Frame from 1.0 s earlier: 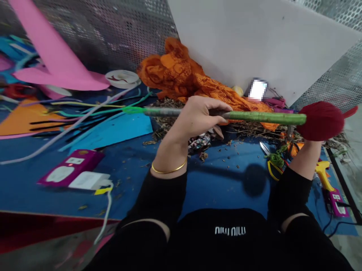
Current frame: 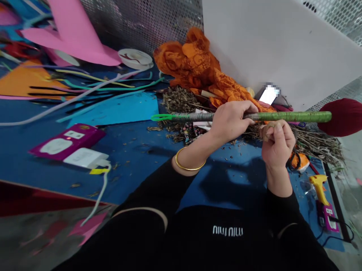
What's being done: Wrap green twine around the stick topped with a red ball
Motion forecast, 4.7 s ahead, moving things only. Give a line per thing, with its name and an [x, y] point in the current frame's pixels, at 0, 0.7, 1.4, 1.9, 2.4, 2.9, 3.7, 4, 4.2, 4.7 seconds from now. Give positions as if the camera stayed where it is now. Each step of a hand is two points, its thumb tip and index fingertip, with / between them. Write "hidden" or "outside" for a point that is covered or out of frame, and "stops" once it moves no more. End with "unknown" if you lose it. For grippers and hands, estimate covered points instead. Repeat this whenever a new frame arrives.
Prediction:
wrapped stick topped with a red ball: [255, 117] [249, 117] [247, 126] [249, 127] [225, 109] [237, 115] [252, 113] [252, 117] [253, 117] [248, 117]
green twine strand: [263, 125] [269, 124] [268, 119] [273, 120] [299, 120] [288, 120] [257, 119] [262, 123] [264, 125] [271, 122]
left hand: [249, 121]/[256, 115] [249, 121]/[253, 117] [249, 128]/[255, 125] [250, 128]/[256, 126] [232, 115]/[241, 110] [240, 121]/[246, 117] [250, 118]/[256, 113] [249, 120]/[255, 115] stops
right hand: [276, 124]/[268, 137] [277, 130]/[265, 133] [278, 118]/[267, 119] [279, 118]/[271, 124] [323, 125]/[326, 126] [297, 123]/[295, 128] [267, 131]/[257, 139] [272, 126]/[263, 140] [270, 130]/[259, 141] [285, 128]/[270, 133]

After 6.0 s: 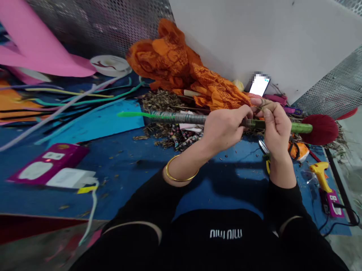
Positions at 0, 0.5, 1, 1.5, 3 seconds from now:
wrapped stick topped with a red ball: [238, 122] [227, 117] [212, 115] [234, 115] [244, 114]
green twine strand: [259, 109] [268, 110] [280, 113] hidden [248, 122]
left hand: [241, 124]/[247, 117] [236, 121]/[243, 115] [224, 120]/[231, 116] [235, 122]/[241, 114] [243, 118]/[247, 113]
right hand: [266, 108]/[259, 118] [290, 108]/[285, 118] [312, 113]/[314, 114] unknown

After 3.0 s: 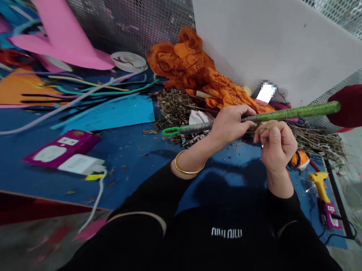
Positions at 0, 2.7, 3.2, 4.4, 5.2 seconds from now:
wrapped stick topped with a red ball: [252, 119] [244, 116] [249, 114] [255, 114] [254, 134]
green twine strand: [259, 126] hidden [252, 124] [266, 123] [269, 143]
left hand: [251, 123]/[255, 118] [243, 120]/[250, 114] [248, 118]/[255, 111] [250, 118]/[257, 101] [251, 140]/[249, 128]
right hand: [273, 128]/[263, 141] [307, 124]/[310, 125] [247, 127]/[246, 128] [287, 112]/[271, 119] [283, 128]/[278, 139]

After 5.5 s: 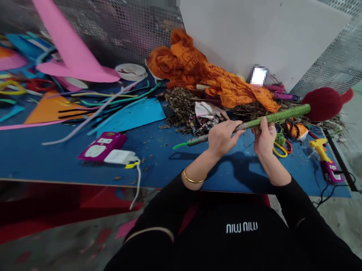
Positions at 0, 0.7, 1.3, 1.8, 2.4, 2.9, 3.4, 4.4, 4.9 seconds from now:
wrapped stick topped with a red ball: [252, 124] [247, 128] [254, 124] [247, 126] [246, 123] [242, 128] [235, 136] [230, 133] [209, 121]
green twine strand: [258, 129] [257, 132] [263, 130] [254, 131] [254, 129] [254, 136] [252, 133] [256, 126] [275, 122]
left hand: [246, 130]/[242, 123] [246, 134]/[241, 125] [252, 131]/[246, 121] [244, 131]/[244, 126] [239, 127]/[241, 122] [242, 131]/[244, 126] [241, 138]/[242, 134] [242, 136]/[248, 134] [223, 122]/[227, 116]
right hand: [265, 116]/[264, 125] [265, 119]/[262, 125] [271, 116]/[269, 125] [262, 120]/[258, 124] [261, 121]/[258, 127] [261, 125]/[258, 131] [258, 121]/[256, 124] [263, 118]/[261, 121] [283, 121]/[283, 119]

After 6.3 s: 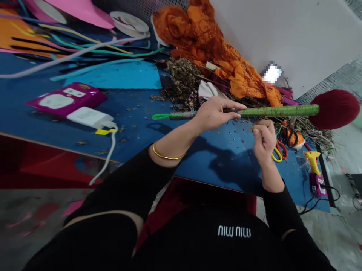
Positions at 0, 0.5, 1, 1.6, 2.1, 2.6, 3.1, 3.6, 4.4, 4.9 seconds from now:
wrapped stick topped with a red ball: [243, 113] [245, 119] [243, 120] [234, 125] [234, 124] [230, 124] [224, 112] [220, 105] [238, 110] [241, 113]
green twine strand: [252, 126] [252, 133] [242, 137] [249, 126] [249, 119] [250, 117] [263, 116] [291, 111] [242, 120] [246, 122]
left hand: [239, 116]/[245, 108] [242, 121]/[245, 115] [241, 122]/[244, 118] [241, 127]/[242, 123] [239, 127]/[239, 123] [240, 129]/[245, 124] [235, 116]/[240, 112] [226, 109]/[232, 102] [236, 112]/[240, 107] [241, 115]/[243, 110]
right hand: [253, 129]/[247, 134] [265, 127]/[259, 139] [244, 139]/[239, 147] [256, 122]/[249, 128] [257, 110]/[249, 117] [255, 109]/[250, 118] [268, 119]/[267, 119] [321, 112]/[319, 113] [241, 119]/[240, 125] [260, 119]/[253, 134]

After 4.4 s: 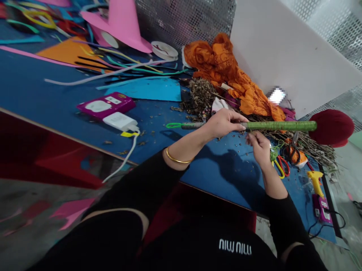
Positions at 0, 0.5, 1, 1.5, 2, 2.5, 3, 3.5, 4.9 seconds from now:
wrapped stick topped with a red ball: [246, 126] [248, 129] [247, 132] [242, 136] [238, 137] [237, 136] [236, 136] [236, 137] [242, 129]
green twine strand: [249, 135] [253, 138] [253, 142] [255, 136] [257, 138] [258, 139] [258, 141] [259, 144] hidden
left hand: [244, 128]/[248, 124] [248, 130]/[250, 126] [246, 133]/[249, 128] [248, 139]/[247, 137] [249, 142]/[251, 141] [251, 142]/[257, 142] [251, 143]/[255, 145] [252, 144]/[254, 146] [242, 132]/[245, 126]
right hand: [248, 134]/[246, 139] [266, 136]/[259, 149] [266, 135]/[259, 150] [273, 123]/[266, 130] [269, 125]/[267, 125] [270, 123]/[267, 126] [269, 123]/[266, 127] [268, 122]/[265, 129] unknown

